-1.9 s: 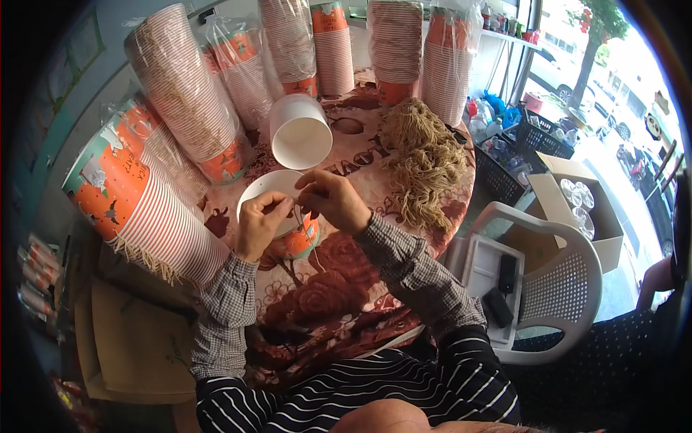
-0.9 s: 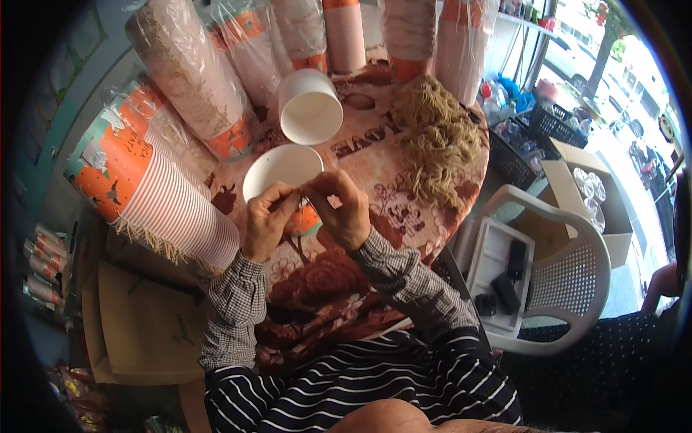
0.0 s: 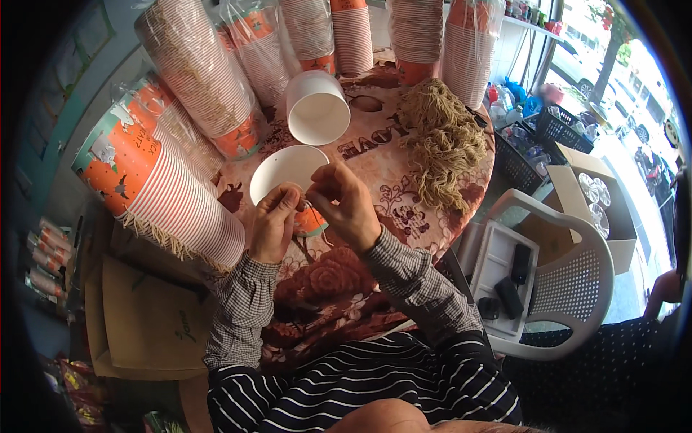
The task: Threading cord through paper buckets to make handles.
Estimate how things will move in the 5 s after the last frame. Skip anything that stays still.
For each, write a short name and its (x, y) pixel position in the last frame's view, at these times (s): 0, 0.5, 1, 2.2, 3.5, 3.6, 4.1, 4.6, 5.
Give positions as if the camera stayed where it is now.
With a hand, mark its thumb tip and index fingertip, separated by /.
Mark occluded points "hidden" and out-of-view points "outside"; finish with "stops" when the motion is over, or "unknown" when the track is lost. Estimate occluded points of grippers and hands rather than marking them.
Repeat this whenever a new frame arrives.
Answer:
length of twine: (306, 201) (320, 208) (318, 208) (323, 209) (330, 197) (329, 193) (330, 209) (362, 187) (380, 200)
left hand: (294, 188)/(303, 194) (309, 198)/(306, 201) (301, 192)/(309, 193) (306, 198)/(310, 192) (323, 201)/(321, 197) (319, 197)/(314, 185) (321, 195)/(320, 186) (315, 213)/(314, 210) (325, 217)/(326, 213)
right hand: (313, 193)/(318, 179) (318, 195)/(324, 180) (319, 190)/(326, 177) (321, 193)/(319, 191) (337, 180)/(341, 178) (342, 179)/(346, 175) (330, 186)/(331, 170) (422, 153)/(423, 138) (464, 170)/(469, 155)

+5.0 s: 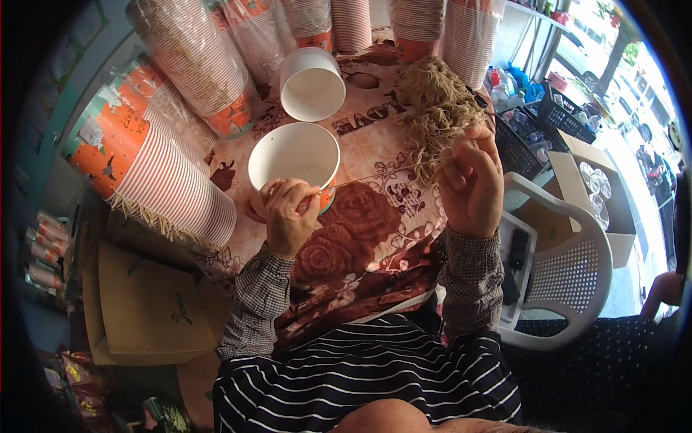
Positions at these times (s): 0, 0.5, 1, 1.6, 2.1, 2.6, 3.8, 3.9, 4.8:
orange printed paper bucket: (295, 168) (329, 167) (339, 162) (339, 162) (339, 162) (339, 162) (339, 162) (326, 204) (308, 336)
length of twine: (373, 176) (357, 152) (318, 224) (340, 203) (321, 230) (316, 221) (388, 126) (353, 135) (327, 265)
left hand: (316, 194)/(317, 190) (238, 185)/(235, 169) (299, 248)/(308, 242) (308, 224)/(344, 232) (290, 233)/(290, 242) (288, 250)/(284, 255) (349, 180)/(353, 174) (297, 185)/(302, 179) (280, 308)/(282, 302)
right hand: (463, 146)/(468, 131) (429, 140)/(399, 109) (344, 207)/(325, 195) (357, 210)/(344, 201) (355, 225)/(347, 214) (305, 261)/(305, 251) (413, 88)/(411, 88) (383, 123)/(386, 121) (320, 300)/(320, 295)

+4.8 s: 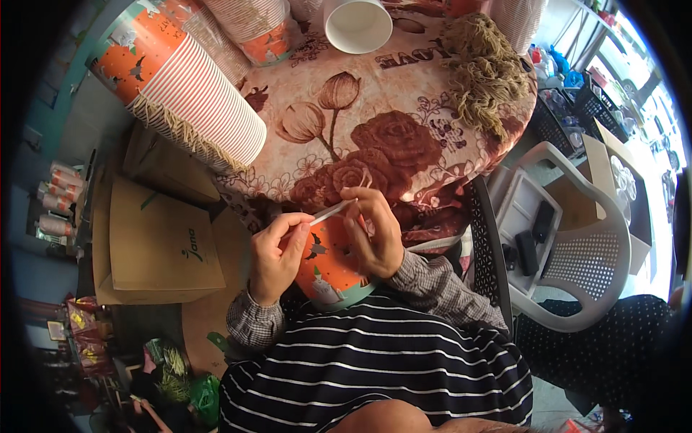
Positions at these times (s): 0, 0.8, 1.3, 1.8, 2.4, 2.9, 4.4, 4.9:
length of twine: (365, 179) (365, 212) (365, 211) (314, 238) (333, 205) (332, 197) (345, 203) (332, 203)
left hand: (306, 223)/(309, 217) (317, 243)/(317, 234) (324, 253)/(324, 252) (309, 234)/(307, 236) (334, 232)/(329, 222) (319, 200)/(326, 204) (332, 203)/(339, 201) (322, 193)/(326, 188)
right hand: (352, 219)/(353, 212) (343, 252)/(349, 243) (345, 253)/(345, 233) (350, 246)/(347, 228) (333, 219)/(338, 214) (360, 209)/(348, 198) (354, 188)/(356, 186) (342, 213)/(344, 204)

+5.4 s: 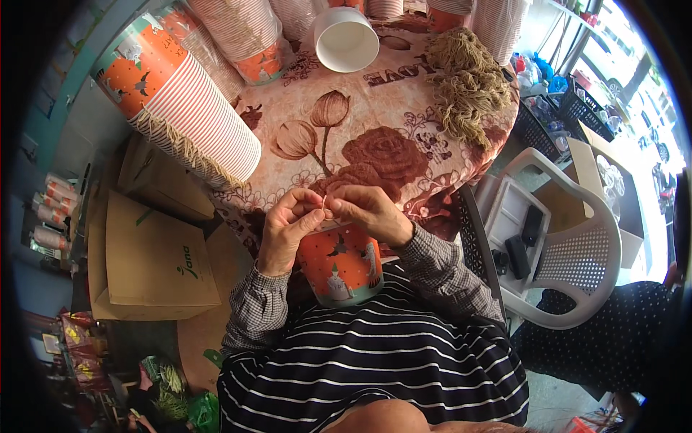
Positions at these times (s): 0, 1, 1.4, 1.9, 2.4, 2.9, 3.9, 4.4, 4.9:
length of twine: (324, 206) (321, 221) (322, 223) (320, 225) (322, 229) (323, 227) (315, 230) (327, 227) (324, 228)
left hand: (322, 211)/(321, 199) (316, 222)/(316, 216) (315, 219)/(319, 220) (307, 205)/(318, 209) (314, 217)/(322, 210) (315, 216)/(319, 213) (307, 217)/(308, 212) (322, 216)/(322, 210) (317, 217)/(318, 213)
right hand: (335, 203)/(330, 209) (330, 225)/(329, 223) (328, 223)/(326, 218) (324, 220)/(324, 206) (330, 215)/(327, 208) (334, 218)/(332, 210) (351, 231)/(355, 230) (349, 216)/(350, 216) (332, 224)/(331, 221)

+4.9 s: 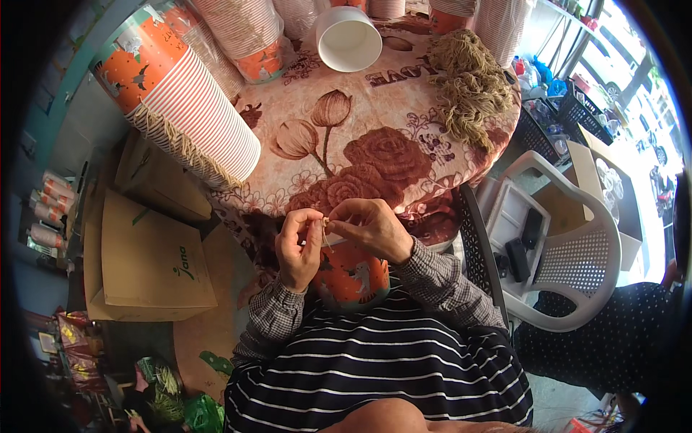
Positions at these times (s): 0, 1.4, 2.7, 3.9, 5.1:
length of twine: (325, 229) (332, 227) (338, 226) (332, 223) (334, 215)
left hand: (319, 219)/(319, 214) (315, 217)/(319, 216) (333, 221)/(330, 215) (328, 220)/(326, 214) (328, 219)/(331, 207)
right hand: (334, 225)/(333, 222) (350, 213)/(348, 215) (346, 215)/(346, 213) (341, 214)/(345, 198) (347, 215)/(346, 194)

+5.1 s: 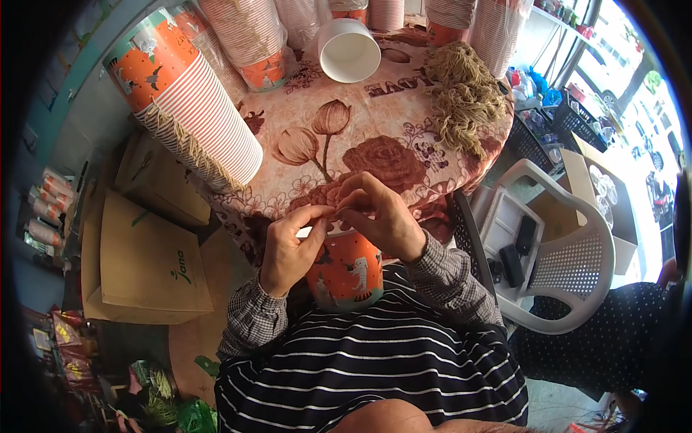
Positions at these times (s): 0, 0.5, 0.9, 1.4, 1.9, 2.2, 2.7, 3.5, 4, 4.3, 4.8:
orange printed paper bucket: (343, 265) (345, 267) (347, 265) (347, 268) (341, 267) (341, 268) (346, 268) (219, 201) (202, 106) (151, 33) (117, 40)
length of twine: (333, 215) (334, 221) (358, 209) (340, 231) (330, 229) (333, 228) (340, 229) (234, 159) (203, 54) hidden hidden
left hand: (327, 219)/(330, 208) (333, 218)/(327, 219) (329, 232)/(324, 232) (336, 229)/(337, 225) (328, 232)/(331, 224) (334, 236)/(332, 227) (333, 237)/(331, 232) (184, 146)/(181, 144) (140, 64)/(147, 50) (113, 152)/(107, 137) (103, 136)/(86, 122)
right hand: (345, 215)/(345, 196) (344, 223)/(341, 210) (387, 190)/(385, 183) (347, 234)/(338, 224) (339, 231)/(341, 222) (343, 231)/(341, 220) (358, 221)/(358, 213) (305, 191)/(290, 166) (276, 138)/(258, 93) (212, 18)/outside (148, 0)/outside

